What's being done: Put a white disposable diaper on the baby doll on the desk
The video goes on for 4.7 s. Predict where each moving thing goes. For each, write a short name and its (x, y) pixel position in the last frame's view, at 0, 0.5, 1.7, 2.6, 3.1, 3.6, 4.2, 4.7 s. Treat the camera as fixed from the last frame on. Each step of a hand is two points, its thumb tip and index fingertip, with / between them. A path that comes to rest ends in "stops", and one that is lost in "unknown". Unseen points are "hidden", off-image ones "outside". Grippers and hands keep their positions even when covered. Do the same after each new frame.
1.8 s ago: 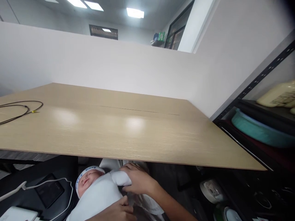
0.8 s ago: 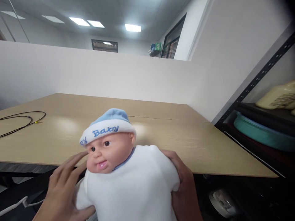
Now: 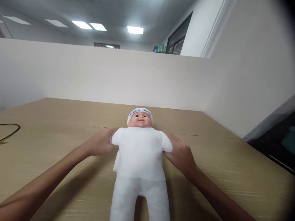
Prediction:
baby doll in white outfit: (141, 161) (136, 135) (135, 124) (132, 131) stops
left hand: (116, 144)/(122, 141) (123, 127)/(123, 125) (109, 126)/(109, 121) outside outside unknown
right hand: (167, 145)/(163, 141) (154, 128)/(152, 124) (162, 133)/(161, 123) outside unknown

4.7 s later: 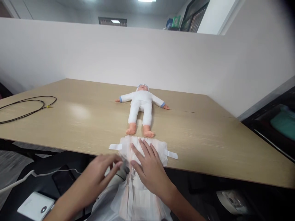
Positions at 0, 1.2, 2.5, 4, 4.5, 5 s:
baby doll in white outfit: (142, 101) (143, 99) (144, 91) (143, 99) stops
white disposable diaper: (142, 178) (140, 156) (142, 122) (141, 119) stops
left hand: (121, 165)/(122, 166) (148, 118)/(153, 119) (147, 94)/(153, 88) (138, 113)/(142, 106) (127, 122)/(138, 119) (130, 127)/(139, 119)
right hand: (133, 160)/(131, 143) (130, 164)/(130, 142) (138, 104)/(136, 105) unknown

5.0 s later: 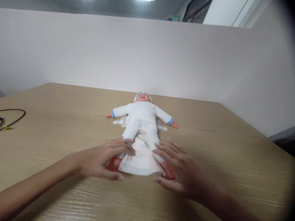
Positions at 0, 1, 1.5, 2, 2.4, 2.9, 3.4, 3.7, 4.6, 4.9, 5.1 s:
white disposable diaper: (140, 155) (143, 121) (143, 121) (141, 121) (139, 122) (144, 125) (142, 127) stops
left hand: (121, 172)/(135, 156) (138, 104)/(133, 112) (142, 103)/(131, 109) (139, 108)/(132, 112) (135, 107)/(135, 107) (144, 112)/(150, 111) (158, 126)/(155, 118) (159, 128)/(156, 118) (153, 121)/(156, 113) stops
right hand: (156, 174)/(153, 154) (155, 109)/(151, 113) (155, 112)/(156, 117) (144, 116)/(141, 106) (143, 117)/(140, 108) (164, 126)/(164, 128) (160, 131)/(166, 133) (162, 125)/(170, 132) (159, 111)/(164, 118) (157, 114)/(160, 120) (155, 115)/(157, 121)

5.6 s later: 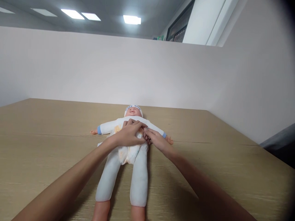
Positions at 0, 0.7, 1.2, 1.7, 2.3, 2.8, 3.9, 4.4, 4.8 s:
left hand: (143, 139)/(147, 130) (140, 127)/(143, 122) (106, 139)/(103, 140) (104, 133)/(99, 140) (126, 126)/(121, 131) (127, 126)/(121, 129) (122, 167)/(119, 164) (126, 158)/(121, 160) (126, 158)/(119, 155)
right hand: (144, 128)/(145, 136) (153, 125)/(151, 130) (124, 130)/(122, 125) (118, 133)/(115, 126) (128, 114)/(119, 115) (126, 120)/(118, 118) (140, 174)/(135, 171) (135, 162)/(136, 163) (136, 160)/(140, 156)

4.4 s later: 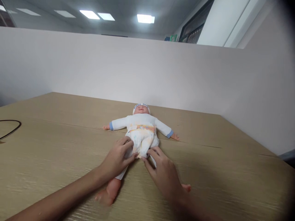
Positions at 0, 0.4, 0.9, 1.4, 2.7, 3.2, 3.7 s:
left hand: (137, 152)/(133, 153) (137, 152)/(131, 148) (136, 156)/(129, 145) (139, 150)/(140, 147) (137, 143)/(139, 145) (128, 142)/(123, 132) (130, 141)/(136, 129)
right hand: (145, 156)/(146, 157) (147, 155)/(150, 152) (149, 157)/(153, 154) (145, 152)/(151, 160) (151, 144)/(151, 148) (164, 138)/(163, 135) (158, 142)/(153, 130)

